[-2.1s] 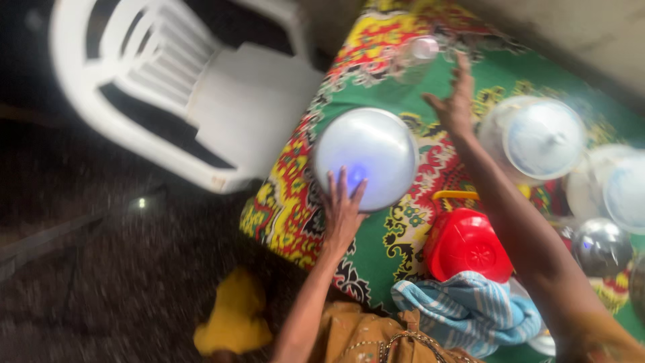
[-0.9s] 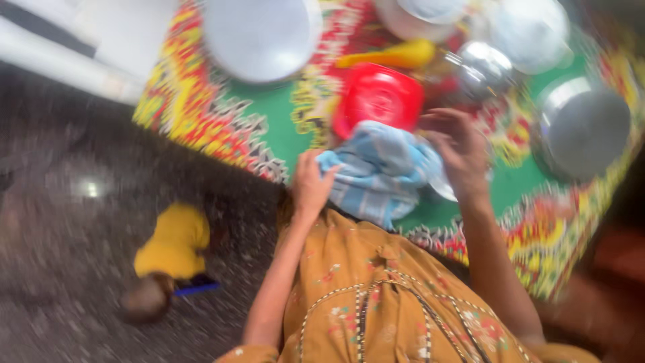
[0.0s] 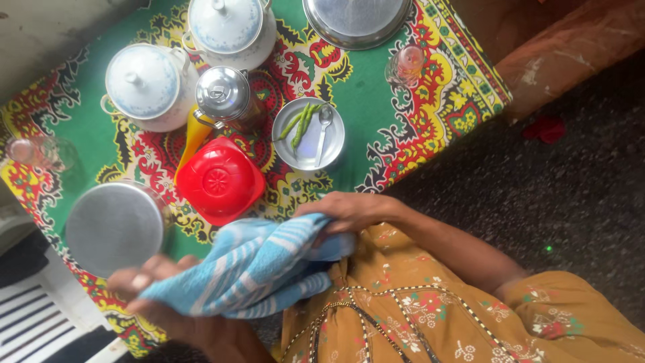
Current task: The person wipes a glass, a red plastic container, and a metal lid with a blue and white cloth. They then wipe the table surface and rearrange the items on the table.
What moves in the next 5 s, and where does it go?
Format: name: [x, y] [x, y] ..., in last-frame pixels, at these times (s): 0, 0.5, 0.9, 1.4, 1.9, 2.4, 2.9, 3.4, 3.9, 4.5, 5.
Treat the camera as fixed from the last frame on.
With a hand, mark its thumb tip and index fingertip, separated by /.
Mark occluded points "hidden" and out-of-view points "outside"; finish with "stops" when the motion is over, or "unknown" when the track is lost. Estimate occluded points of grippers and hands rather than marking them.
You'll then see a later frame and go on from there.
blue and white striped cloth: [252, 267] [423, 206] [508, 194] [511, 155] [514, 103] [437, 67] [411, 75] [430, 76] [415, 106] [419, 96] [414, 110]
pinkish clear drinking glass: [405, 67] [405, 67] [405, 67] [405, 67] [409, 56] [387, 19] [342, 63] [336, 79] [347, 66] [333, 53] [329, 42]
left hand: [138, 309]/[151, 285] [336, 246]/[333, 208] [357, 202]/[361, 185] [391, 88]/[391, 73] [422, 62]/[410, 29] outside [307, 42]/[332, 47] [305, 61]/[331, 59] [318, 44]/[326, 43] [303, 35]/[300, 29] [317, 35]/[291, 16]
right hand: [321, 245]/[297, 226] [492, 167]/[474, 157] [586, 163]/[564, 148] [630, 159]/[581, 126] [619, 93]/[562, 74] [473, 53]/[483, 44] [442, 86]/[445, 79] [491, 43]/[460, 47] [368, 81]/[358, 57] [333, 75]/[314, 46] [329, 86]/[311, 69]

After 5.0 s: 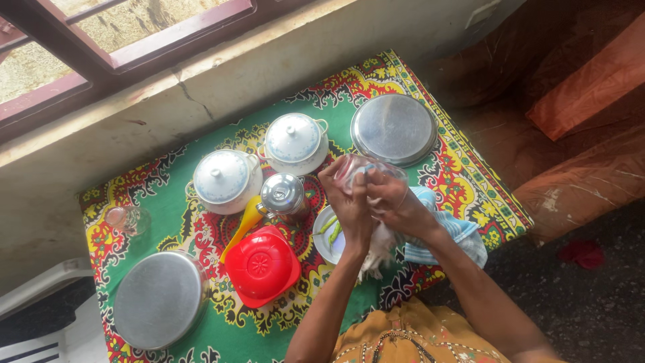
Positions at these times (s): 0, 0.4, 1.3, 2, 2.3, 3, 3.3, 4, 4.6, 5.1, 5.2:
blue and white striped cloth: [435, 230] [426, 233] [420, 235] [402, 212] [415, 213] [390, 212] [410, 227] [416, 234] [425, 222] [421, 217] [421, 218]
pinkish clear drinking glass: [368, 176] [365, 176] [346, 180] [338, 176] [329, 179] [351, 196] [349, 186] [381, 215] [358, 183] stops
left hand: [358, 176]/[342, 161] [345, 172]/[342, 151] [340, 175]/[321, 161] [329, 173]/[314, 154] [342, 178]/[312, 157] [316, 188]/[323, 166] [310, 191]/[317, 166] [399, 243]/[388, 204] [378, 204]/[360, 205] [355, 205]/[355, 189] [357, 203]/[355, 185]
right hand: [367, 206]/[353, 193] [367, 204]/[356, 175] [341, 205]/[337, 182] [434, 172]/[419, 159] [368, 205]/[366, 184] [378, 157]/[359, 155] [375, 177]/[359, 168] [391, 195]/[380, 179] [398, 184]/[393, 168] [357, 207]/[373, 184] [365, 204]/[381, 177]

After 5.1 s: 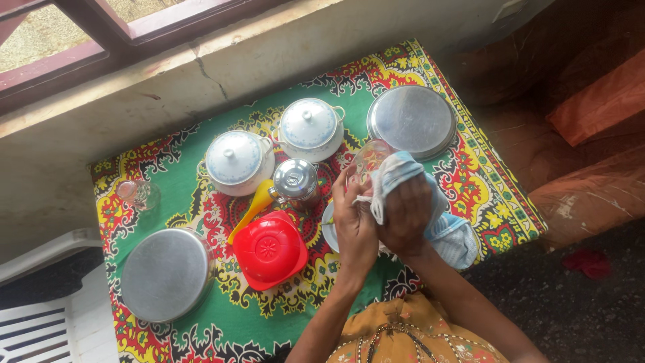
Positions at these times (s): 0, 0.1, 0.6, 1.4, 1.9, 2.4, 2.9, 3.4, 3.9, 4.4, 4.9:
blue and white striped cloth: [433, 212] [433, 213] [415, 216] [408, 222] [428, 225] [408, 232] [432, 225] [404, 235] [404, 240] [418, 230] [430, 221]
pinkish clear drinking glass: [370, 167] [369, 168] [383, 175] [370, 184] [366, 194] [367, 190] [364, 186] [369, 197] [374, 197] [392, 202] [378, 176]
left hand: [367, 195]/[368, 179] [369, 193]/[368, 175] [381, 199]/[379, 201] [387, 214]/[388, 190] [378, 225]/[381, 216] [379, 225]/[389, 210] [379, 223]/[386, 212] [387, 225]/[385, 211] [384, 232]/[383, 222] [390, 240]/[397, 213] [362, 195]/[369, 160]
right hand: [369, 198]/[387, 175] [377, 195]/[395, 168] [416, 139]/[390, 144] [406, 174]/[403, 162] [363, 192]/[370, 165] [380, 159]/[379, 164] [374, 200]/[381, 177] [389, 177]/[387, 166] [381, 184]/[381, 164] [406, 174]/[369, 166] [388, 208]/[408, 168]

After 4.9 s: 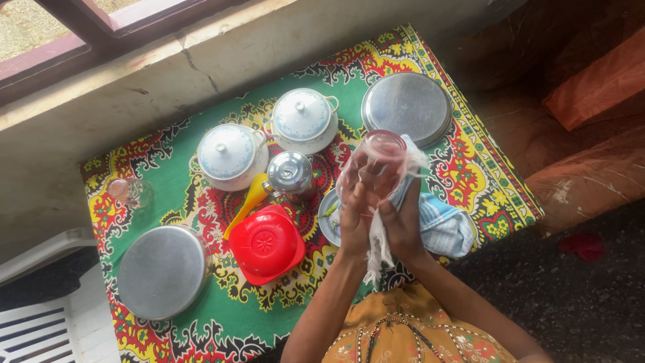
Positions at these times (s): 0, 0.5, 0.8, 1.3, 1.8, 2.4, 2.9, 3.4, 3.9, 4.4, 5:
blue and white striped cloth: [428, 214] [423, 210] [417, 210] [403, 203] [405, 213] [395, 236] [404, 235] [428, 223] [433, 229] [438, 235] [417, 233]
pinkish clear drinking glass: [375, 169] [354, 166] [356, 177] [355, 176] [371, 187] [376, 185] [382, 198] [384, 198] [395, 210] [390, 214] [348, 193]
left hand: [359, 189]/[365, 152] [351, 180]/[353, 158] [358, 191]/[368, 178] [355, 190]/[364, 173] [353, 199]/[369, 185] [333, 167]/[347, 157] [387, 202]/[356, 149] [404, 205]/[360, 155] [420, 224]/[373, 163] [415, 227]/[369, 168] [313, 181]/[340, 170]
right hand: [386, 202]/[405, 160] [364, 212]/[380, 176] [381, 185]/[396, 146] [399, 175]/[400, 160] [416, 162]/[398, 158] [407, 185]/[388, 176] [395, 221]/[384, 184] [378, 228]/[373, 212] [373, 240]/[371, 215] [377, 246]/[368, 219] [438, 237]/[434, 203]

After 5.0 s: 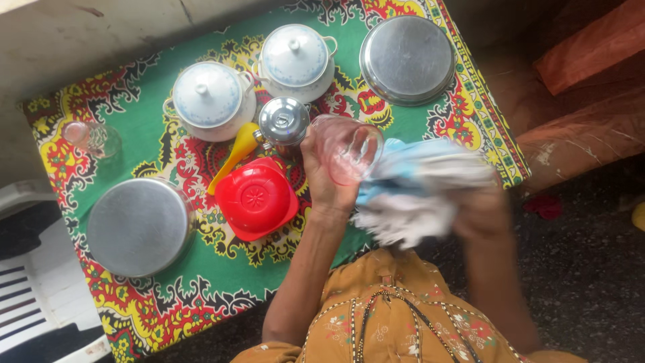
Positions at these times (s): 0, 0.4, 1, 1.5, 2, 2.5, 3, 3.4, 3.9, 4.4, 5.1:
blue and white striped cloth: [418, 190] [405, 190] [364, 172] [351, 178] [386, 178] [493, 153] [403, 187] [387, 165] [411, 164] [411, 173] [413, 183]
pinkish clear drinking glass: [345, 147] [336, 156] [307, 179] [294, 193] [336, 174] [382, 156] [401, 148] [429, 145] [448, 116] stops
left hand: [307, 133]/[335, 121] [296, 145]/[325, 138] [276, 178]/[286, 167] [269, 186]/[263, 176] [316, 169]/[308, 156] [351, 142]/[368, 135] [393, 140]/[369, 133] [446, 148]/[413, 126] [414, 179]/[403, 153] [381, 199]/[371, 166] [435, 213]/[435, 204]
right hand: [439, 195]/[436, 159] [423, 212]/[427, 182] [311, 218]/[290, 196] [288, 217]/[265, 193] [353, 197]/[339, 166] [506, 146]/[489, 137] [426, 173]/[419, 162] [431, 170]/[434, 118] [434, 132]/[461, 97] [434, 132]/[465, 95] [411, 197]/[394, 162]

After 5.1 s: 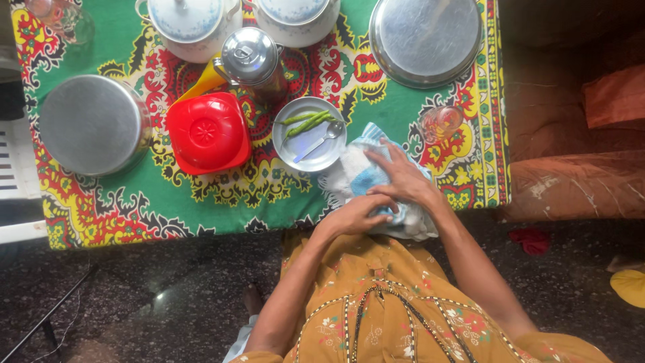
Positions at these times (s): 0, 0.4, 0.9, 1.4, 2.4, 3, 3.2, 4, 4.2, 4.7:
blue and white striped cloth: [375, 184] [385, 180] [375, 198] [352, 234] [275, 229] [254, 204] [253, 204] [260, 234] [250, 212] [266, 195]
left hand: [387, 219]/[391, 209] [305, 176]/[307, 176] [302, 195]/[295, 171] [302, 213]/[296, 188] [247, 211]/[234, 191] [221, 204]/[201, 187] [220, 204]/[201, 187] [220, 203]/[201, 187] [238, 205]/[224, 188] [240, 207]/[228, 185]
right hand: [372, 194]/[368, 152] [371, 182]/[365, 148] [367, 202]/[351, 178] [354, 241]/[335, 222] [278, 237]/[262, 220] [248, 200]/[236, 178] [248, 202]/[235, 181] [266, 241]/[252, 224] [264, 203]/[256, 183] [268, 198]/[261, 166]

